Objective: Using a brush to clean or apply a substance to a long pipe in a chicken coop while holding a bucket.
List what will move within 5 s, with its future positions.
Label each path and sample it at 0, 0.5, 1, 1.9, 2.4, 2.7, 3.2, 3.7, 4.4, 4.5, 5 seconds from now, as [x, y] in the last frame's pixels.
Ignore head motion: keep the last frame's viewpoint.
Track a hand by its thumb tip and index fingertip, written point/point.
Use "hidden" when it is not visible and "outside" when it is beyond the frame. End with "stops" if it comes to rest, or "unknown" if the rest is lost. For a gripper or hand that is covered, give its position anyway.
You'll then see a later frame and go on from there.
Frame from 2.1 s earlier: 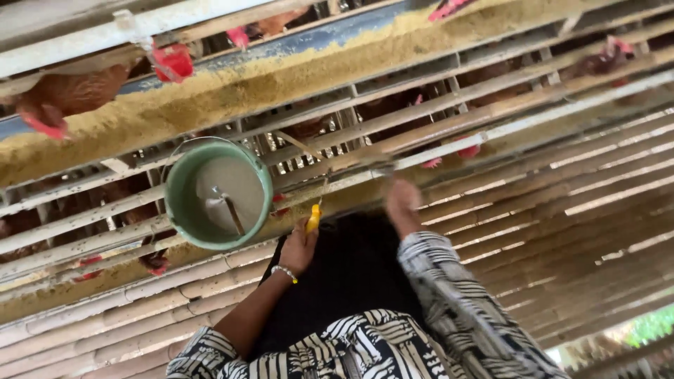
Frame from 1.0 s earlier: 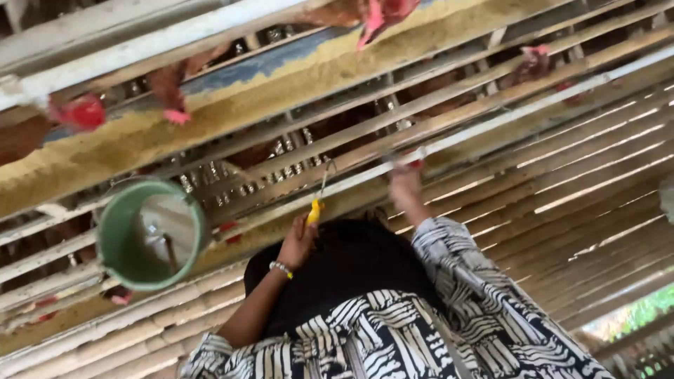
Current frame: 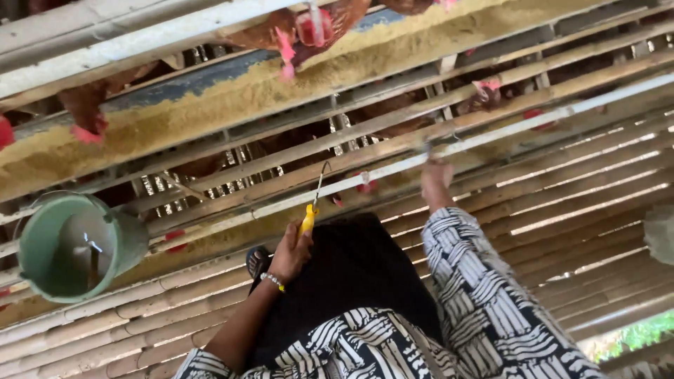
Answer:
yellow-handled metal hook tool: [313, 206] [344, 196] [387, 182] [423, 166] [427, 166] [421, 171] [423, 169] [424, 170] [415, 168] [411, 170] [397, 175]
small paintbrush: [432, 153] [405, 162] [437, 149] [473, 142] [468, 142] [450, 141] [459, 143] [456, 147] [438, 127] [460, 112] [457, 108]
left hand: [310, 232]/[306, 225] [334, 219]/[328, 210] [385, 205]/[376, 198] [423, 190]/[412, 182] [430, 189]/[415, 185] [423, 190]/[410, 189] [425, 189]/[411, 186] [426, 195]/[413, 187] [421, 194]/[407, 185] [417, 196]/[403, 187] [404, 198]/[391, 191]
right hand: [412, 166]/[409, 165] [403, 170]/[401, 174] [441, 154]/[435, 155] [493, 159]/[492, 163] [475, 160]/[469, 150] [469, 149]/[465, 147] [471, 154]/[465, 151] [464, 166]/[460, 161] [442, 149]/[438, 152] [456, 136]/[454, 138] [457, 117]/[454, 127]

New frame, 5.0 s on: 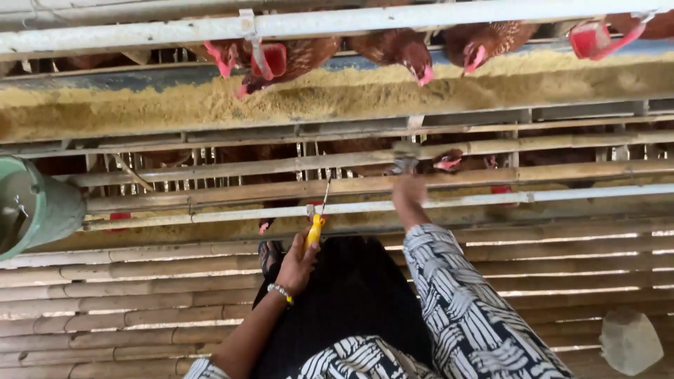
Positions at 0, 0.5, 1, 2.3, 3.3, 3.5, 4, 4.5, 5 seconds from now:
yellow-handled metal hook tool: [319, 216] [305, 207] [300, 208] [268, 224] [193, 239] [201, 231] [212, 225] [196, 223] [60, 219]
small paintbrush: [404, 164] [360, 167] [355, 177] [387, 199] [376, 176] [320, 182] [284, 175] [258, 182] [108, 182]
left hand: [316, 241]/[312, 229] [305, 233]/[300, 222] [301, 236]/[295, 224] [258, 250]/[258, 234] [184, 267]/[190, 252] [192, 260]/[198, 246] [206, 253]/[210, 241] [190, 246]/[192, 234] [57, 251]/[61, 233]
right hand: [401, 173]/[399, 181] [363, 198]/[363, 193] [360, 208]/[359, 199] [393, 223]/[387, 214] [346, 209]/[348, 210] [324, 200]/[328, 203] [291, 204]/[293, 207] [265, 208]/[267, 208] [132, 199]/[137, 186]

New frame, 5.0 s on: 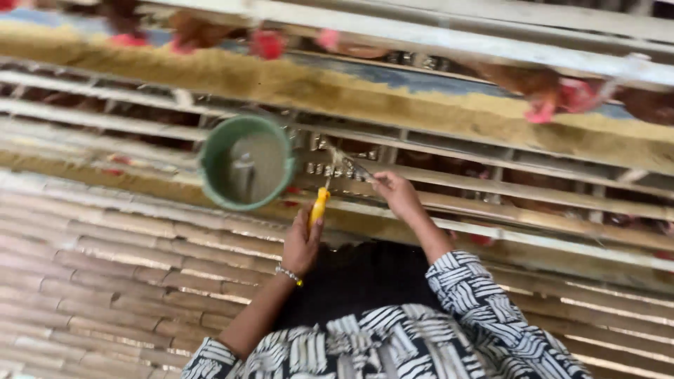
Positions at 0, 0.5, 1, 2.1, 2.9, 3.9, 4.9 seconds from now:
yellow-handled metal hook tool: [324, 191] [232, 191] [241, 186] [247, 186] [264, 201] [304, 215] [334, 227]
small paintbrush: [353, 166] [279, 170] [251, 169] [293, 186] [336, 171] [371, 195] [388, 204]
left hand: [320, 219]/[315, 203] [233, 217]/[233, 206] [237, 208]/[238, 196] [241, 208]/[243, 197] [264, 226]/[263, 215] [299, 242]/[295, 227] [328, 251]/[325, 238]
right hand: [374, 187]/[374, 176] [292, 177]/[295, 179] [279, 192]/[268, 182] [308, 220]/[308, 203] [344, 195]/[342, 184] [371, 212]/[371, 209] [407, 222]/[403, 231]

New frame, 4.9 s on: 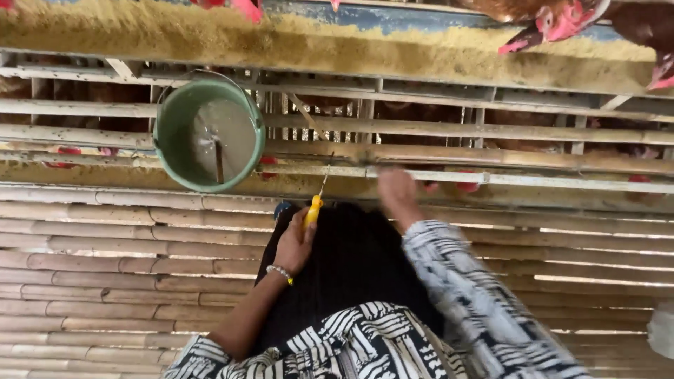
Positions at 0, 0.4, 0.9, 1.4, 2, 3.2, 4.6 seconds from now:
yellow-handled metal hook tool: [318, 197] [328, 200] [340, 184] [340, 182] [316, 194] [330, 189] [343, 185]
small paintbrush: [372, 163] [397, 166] [421, 176] [412, 177] [393, 165] [391, 167] [420, 172]
left hand: [315, 224]/[310, 209] [326, 222]/[319, 208] [334, 202]/[333, 191] [328, 202]/[328, 196] [308, 210]/[303, 197] [322, 204]/[320, 192] [329, 194]/[331, 183]
right hand: [393, 181]/[389, 190] [409, 181]/[408, 182] [425, 201]/[426, 195] [417, 202]/[418, 195] [409, 179]/[407, 183] [399, 179]/[396, 183] [427, 189]/[428, 184]

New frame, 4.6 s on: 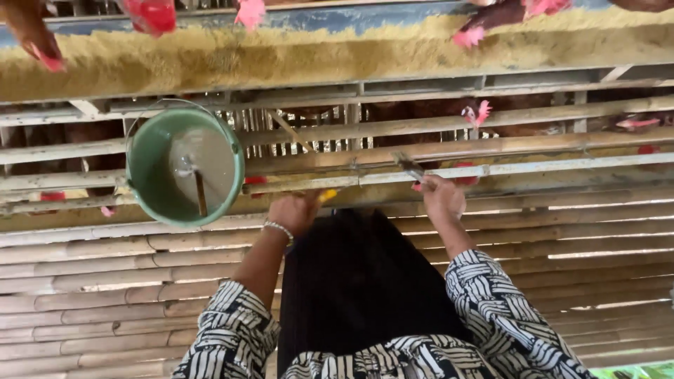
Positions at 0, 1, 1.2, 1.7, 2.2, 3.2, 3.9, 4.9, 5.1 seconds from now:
yellow-handled metal hook tool: [332, 193] [295, 193] [290, 198] [312, 202] [316, 204] [297, 190] [235, 197] [234, 197] [246, 192]
small paintbrush: [412, 168] [329, 172] [346, 171] [387, 172] [359, 169] [334, 163] [354, 155] [348, 172] [304, 160]
left hand: [318, 204]/[319, 192] [296, 220]/[288, 208] [293, 224]/[285, 210] [313, 223]/[306, 213] [314, 224]/[308, 212] [292, 212]/[289, 205] [230, 222]/[233, 212] [227, 217]/[231, 203] [234, 214]/[239, 199]
right hand: [421, 186]/[422, 180] [349, 190]/[352, 191] [351, 197]/[350, 197] [395, 184]/[396, 185] [374, 184]/[375, 185] [346, 183]/[348, 182] [335, 178]/[337, 178] [351, 197]/[350, 198] [305, 193]/[309, 195]

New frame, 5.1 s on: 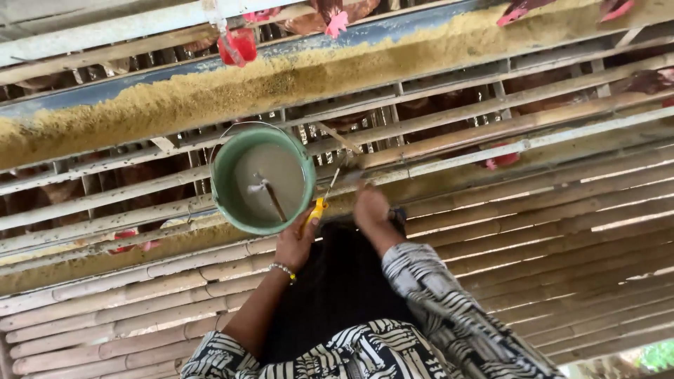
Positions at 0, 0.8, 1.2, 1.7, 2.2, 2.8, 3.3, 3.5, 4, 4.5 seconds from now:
yellow-handled metal hook tool: [321, 200] [331, 182] [340, 179] [381, 160] [410, 155] [442, 148] [446, 148] [448, 154] [446, 156] [424, 165]
small paintbrush: [353, 169] [354, 149] [357, 149] [377, 150] [449, 137] [424, 131] [437, 137] [474, 138] [483, 122] [496, 135]
left hand: [315, 220]/[314, 208] [326, 200]/[324, 191] [339, 195]/[335, 192] [383, 179]/[375, 177] [412, 174]/[403, 170] [446, 165]/[433, 162] [452, 164]/[439, 162] [453, 168]/[438, 167] [453, 169]/[437, 168] [428, 181]/[414, 180]
right hand: [359, 200]/[362, 202] [368, 173]/[369, 173] [379, 172]/[378, 176] [393, 176]/[392, 179] [455, 161]/[458, 160] [434, 150]/[433, 155] [448, 161]/[447, 165] [478, 155]/[478, 157] [484, 140]/[485, 144] [493, 157]/[490, 162]

